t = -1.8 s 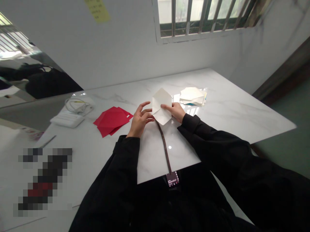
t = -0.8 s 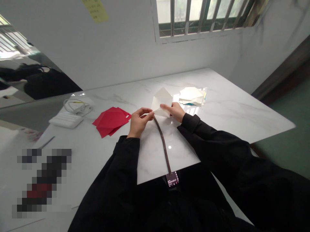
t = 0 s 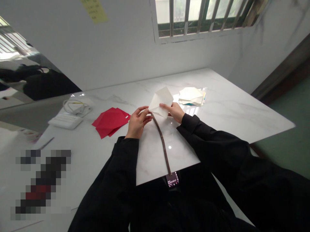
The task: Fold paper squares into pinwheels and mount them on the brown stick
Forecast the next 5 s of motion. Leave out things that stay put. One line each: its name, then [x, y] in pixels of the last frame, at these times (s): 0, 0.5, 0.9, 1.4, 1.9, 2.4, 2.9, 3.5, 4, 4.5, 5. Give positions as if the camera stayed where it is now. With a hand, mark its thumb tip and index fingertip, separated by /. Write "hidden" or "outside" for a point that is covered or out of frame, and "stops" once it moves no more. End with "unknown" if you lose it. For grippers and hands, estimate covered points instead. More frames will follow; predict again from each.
cream folded paper: [161, 103] [159, 106] [159, 105] [161, 103] [161, 103] [158, 105] [156, 108] [153, 108] [152, 116] stops
left hand: [150, 109]/[148, 108] [150, 114]/[147, 112] [150, 112]/[147, 107] [154, 112]/[151, 114] [152, 110]/[149, 111] [158, 115]/[149, 103] [156, 114]/[151, 109] [153, 113]/[149, 109] [147, 112]/[145, 108] unknown
right hand: [157, 103]/[160, 107] [157, 106]/[160, 108] [158, 106]/[159, 107] [158, 105]/[161, 107] [157, 106]/[160, 108] [156, 107]/[159, 109] [153, 112]/[156, 113] [152, 116]/[157, 116] [151, 122]/[160, 121] [150, 122]/[159, 121] [150, 119]/[155, 119]

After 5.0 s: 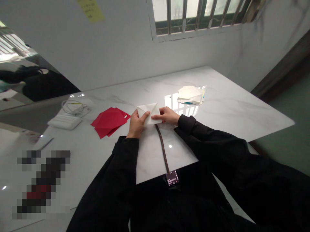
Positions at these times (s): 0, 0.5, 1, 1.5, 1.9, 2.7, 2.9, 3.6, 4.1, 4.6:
cream folded paper: [149, 114] [149, 113] [150, 113] [150, 113] [153, 115] [152, 114] [153, 114] [148, 108] stops
left hand: [150, 111]/[147, 109] [150, 110]/[149, 110] [152, 110]/[151, 113] [152, 110]/[150, 114] [155, 112]/[153, 114] [153, 109]/[150, 115] [156, 113]/[152, 114] [147, 110]/[143, 108] [146, 108]/[145, 105] [144, 107]/[145, 107]
right hand: [148, 118]/[154, 118] [149, 116]/[154, 118] [150, 115]/[153, 117] [149, 115]/[153, 117] [155, 100]/[157, 108] [154, 106]/[160, 110] [154, 106]/[160, 110] [153, 107]/[159, 110] [153, 110]/[159, 112] [153, 110]/[160, 112]

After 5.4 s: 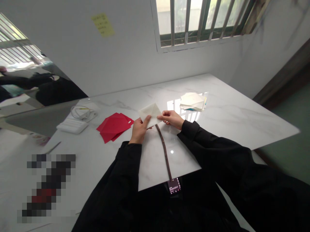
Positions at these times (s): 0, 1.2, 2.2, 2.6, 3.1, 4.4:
cream folded paper: [151, 115] [153, 116] [157, 118] [158, 110] [152, 112] [177, 132]
left hand: [152, 114]/[152, 117] [154, 115]/[153, 120] [155, 119]/[154, 119] [156, 120]/[148, 107] [154, 117]/[149, 115] [164, 135]/[171, 129]
right hand: [155, 117]/[163, 119] [160, 112]/[161, 114] [163, 111]/[161, 110] [165, 109]/[165, 104] [161, 106]/[159, 110] [176, 122]/[173, 123]

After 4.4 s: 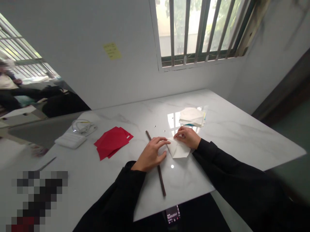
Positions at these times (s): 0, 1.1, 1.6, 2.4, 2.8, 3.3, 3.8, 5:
cream folded paper: [178, 148] [177, 145] [177, 144] [177, 142] stops
brown stick: [158, 162] [158, 162] [158, 162] [158, 162] [158, 162] [158, 162] [158, 162] [163, 155]
left hand: [164, 152]/[171, 145] [173, 155]/[172, 154] [172, 151]/[169, 153] [171, 151]/[171, 151] [171, 150]/[171, 151] [173, 152]/[172, 152] [172, 149]/[172, 151] [176, 145]/[177, 136]
right hand: [176, 137]/[173, 138] [175, 139]/[171, 141] [185, 157]/[178, 144] [185, 146]/[179, 144] [185, 144]/[180, 146] [184, 148]/[179, 143] [184, 147]/[180, 144] [183, 143]/[181, 140]

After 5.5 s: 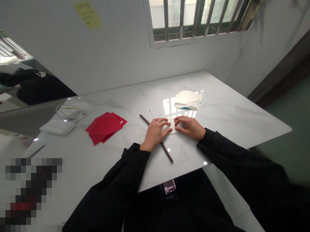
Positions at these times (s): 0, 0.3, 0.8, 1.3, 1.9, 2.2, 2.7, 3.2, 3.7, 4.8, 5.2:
brown stick: [158, 138] [159, 138] [159, 138] [159, 138] [159, 138] [159, 138] [159, 138] [151, 142] [149, 143] [148, 145] [149, 146]
left hand: [172, 129]/[171, 125] [171, 130]/[171, 126] [172, 129]/[170, 126] [172, 129]/[171, 126] [172, 130]/[170, 126] [172, 129]/[171, 125] [171, 129]/[171, 125] [166, 139]/[170, 136] [163, 143]/[168, 131] [169, 143]/[171, 136] [171, 143]/[173, 133]
right hand: [176, 128]/[176, 127] [180, 133]/[180, 130] [181, 130]/[181, 131] [183, 131]/[180, 132] [184, 137]/[178, 131] [179, 137]/[171, 129] [178, 135]/[169, 129] [177, 132]/[170, 129] stops

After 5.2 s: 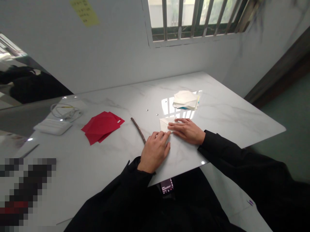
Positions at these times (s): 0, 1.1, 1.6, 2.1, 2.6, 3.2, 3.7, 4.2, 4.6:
cream folded paper: [170, 125] [169, 125] [169, 125] [169, 126] [169, 125] [168, 124] [169, 126] [169, 123] [162, 114]
left hand: [168, 143]/[170, 133] [169, 143]/[170, 133] [168, 143]/[169, 134] [167, 143]/[167, 135] [165, 133]/[164, 135] [166, 125]/[163, 120] [168, 125]/[166, 114] [168, 123]/[167, 118] [160, 116]/[159, 111]
right hand: [173, 132]/[167, 128] [170, 131]/[168, 129] [175, 130]/[168, 128] [178, 129]/[168, 128] [178, 130]/[167, 129] [175, 132]/[167, 129] [176, 131]/[167, 122] [176, 130]/[167, 119] [167, 123]/[168, 113]

